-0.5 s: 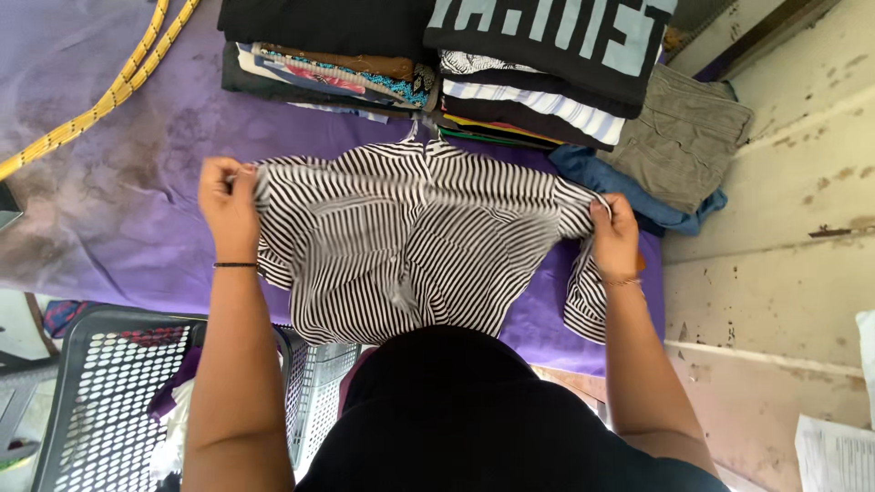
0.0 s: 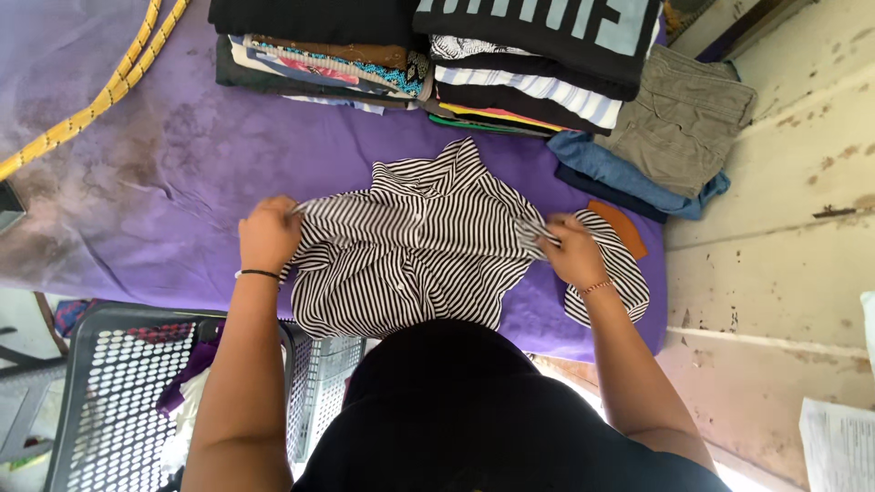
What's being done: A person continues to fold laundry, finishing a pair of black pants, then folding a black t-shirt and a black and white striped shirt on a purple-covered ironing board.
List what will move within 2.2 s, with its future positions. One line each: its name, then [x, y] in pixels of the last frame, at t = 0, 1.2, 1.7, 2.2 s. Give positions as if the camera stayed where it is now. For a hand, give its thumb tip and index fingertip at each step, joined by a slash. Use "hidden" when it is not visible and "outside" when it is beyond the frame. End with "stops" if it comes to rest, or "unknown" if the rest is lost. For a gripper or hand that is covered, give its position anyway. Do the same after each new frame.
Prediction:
black and white striped shirt: [417, 249] [602, 224] [435, 247] [396, 233]
left hand: [299, 214]/[296, 215] [395, 47]/[416, 10] [241, 149]/[238, 132] [346, 295]/[355, 280]
right hand: [538, 240]/[543, 238] [826, 382]/outside [377, 393]/[360, 363] [349, 351]/[328, 326]

